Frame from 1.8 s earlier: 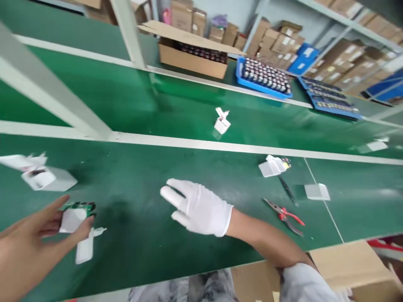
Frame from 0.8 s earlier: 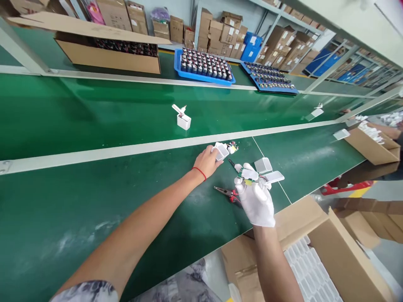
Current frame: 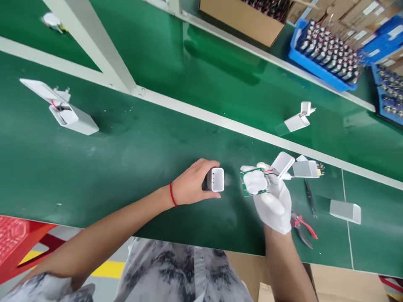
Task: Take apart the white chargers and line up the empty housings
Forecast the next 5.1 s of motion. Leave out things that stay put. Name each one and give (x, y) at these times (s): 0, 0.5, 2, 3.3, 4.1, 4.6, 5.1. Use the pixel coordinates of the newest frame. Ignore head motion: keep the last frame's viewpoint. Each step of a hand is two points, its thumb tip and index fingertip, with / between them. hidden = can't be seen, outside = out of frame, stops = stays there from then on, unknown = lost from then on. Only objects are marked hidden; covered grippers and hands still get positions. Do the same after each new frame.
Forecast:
green circuit board with white plug cap: (254, 181) (221, 179) hidden (222, 176) (221, 174) (222, 174) (225, 163)
left hand: (219, 196)/(220, 168) (215, 188)/(218, 169) (215, 184)/(219, 167) (214, 170)/(225, 169) (214, 171)/(224, 170) (214, 171)/(224, 170) (211, 165)/(219, 162)
right hand: (272, 179)/(258, 166) (222, 191)/(225, 167) unknown

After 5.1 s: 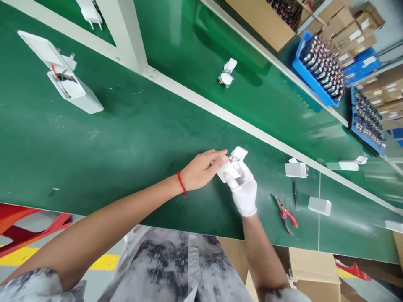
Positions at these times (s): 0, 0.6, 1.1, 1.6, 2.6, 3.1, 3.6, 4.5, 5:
green circuit board with white plug cap: (236, 158) (255, 148) (253, 145) (223, 146) (219, 134) (221, 131) (239, 133) (282, 121) (282, 121)
white charger housing: (228, 171) (257, 167) (244, 166) (221, 167) (233, 151) (235, 151) (237, 144) (274, 128) (274, 128)
green circuit board with white plug cap: (225, 79) (225, 79) (225, 79) (225, 79) (225, 79) (225, 79) (225, 79) (305, 125) (304, 162)
green circuit board with white plug cap: (88, 8) (88, 8) (88, 8) (88, 8) (88, 8) (88, 8) (88, 8) (248, 85) (207, 82)
black tweezers: (295, 194) (295, 194) (295, 194) (295, 194) (285, 202) (310, 200) (281, 149) hidden hidden
left hand: (228, 158)/(231, 156) (239, 155)/(241, 164) (244, 173)/(246, 136) (251, 151)/(247, 153) (256, 136)/(257, 140) (266, 135)/(259, 139) (277, 145)/(274, 133) (242, 95)/(239, 100) (204, 89)/(201, 96)
right hand: (224, 173)/(232, 156) (272, 161)/(259, 152) (256, 154)/(244, 147) (298, 188)/(299, 185) (265, 192)/(288, 182) (292, 194)/(303, 189) (268, 148)/(270, 131) (299, 127)/(306, 130) unknown

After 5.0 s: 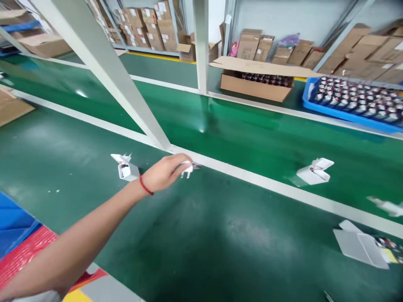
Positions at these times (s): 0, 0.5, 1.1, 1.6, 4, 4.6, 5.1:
white charger housing: (359, 247) (359, 247) (358, 249) (247, 265) (236, 252) (234, 252) (232, 253)
green circuit board with white plug cap: (370, 228) outside outside outside hidden (240, 252) (239, 252)
green circuit board with white plug cap: (188, 166) (183, 184) stops

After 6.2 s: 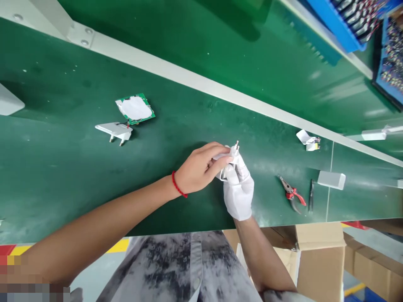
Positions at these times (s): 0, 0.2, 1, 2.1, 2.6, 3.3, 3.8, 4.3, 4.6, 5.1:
white charger housing: (222, 170) (218, 169) (220, 170) (260, 152) (288, 44) (327, 94) stops
white charger housing: (331, 180) (331, 180) (331, 180) (331, 180) (331, 180) (254, 166) (216, 171) (215, 167) (214, 162) (213, 167)
green circuit board with white plug cap: (230, 163) (225, 162) (226, 161) (273, 127) (292, 25) (336, 75) stops
green circuit board with white plug cap: (312, 144) (312, 144) (312, 144) (312, 144) (312, 144) (312, 144) (312, 143) (298, 154) (280, 168) (223, 166)
left hand: (230, 159)/(232, 157) (226, 159)/(228, 157) (224, 157)/(227, 161) (198, 144)/(203, 144) unknown
right hand: (226, 167)/(232, 151) (227, 165)/(231, 149) (229, 167)/(236, 148) (268, 144)/(255, 133) (263, 56)/(276, 45) (273, 173)/(274, 158) (315, 156)/(311, 134) unknown

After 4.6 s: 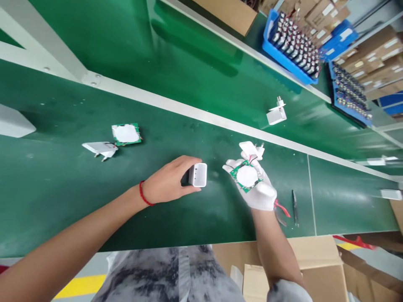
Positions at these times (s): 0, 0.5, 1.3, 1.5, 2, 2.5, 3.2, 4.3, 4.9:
white charger housing: (198, 174) (196, 179) (196, 182) (196, 183) (196, 181) (197, 183) (198, 180) (221, 179) (227, 174)
green circuit board with white plug cap: (247, 176) (201, 177) (200, 179) (198, 179) (198, 174) (199, 175) (200, 169) (232, 156) (227, 149)
left hand: (198, 186)/(202, 165) (197, 190)/(201, 167) (195, 187)/(200, 166) (195, 186)/(200, 166) (196, 186)/(201, 164) (196, 184)/(200, 166) (196, 184)/(201, 163) (212, 195)/(218, 159) (215, 195)/(217, 158)
right hand: (259, 180)/(246, 155) (200, 190)/(221, 150) (204, 191)/(214, 155) (199, 193)/(211, 154) (195, 177)/(199, 159) (195, 180)/(202, 161) (198, 171)/(200, 157) (222, 171)/(214, 158) (224, 164)/(217, 155)

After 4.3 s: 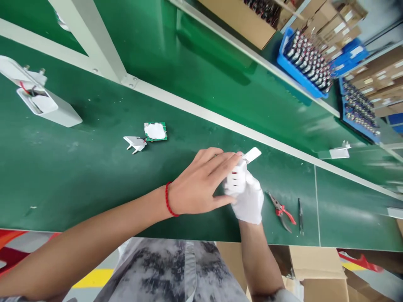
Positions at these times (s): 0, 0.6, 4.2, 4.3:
white charger housing: (235, 179) (240, 175) (320, 139) (320, 139)
green circuit board with white plug cap: (247, 159) (244, 152) (326, 129) (326, 129)
left hand: (231, 191)/(241, 159) (235, 190)/(242, 158) (248, 213)/(257, 198) (244, 204)/(257, 179)

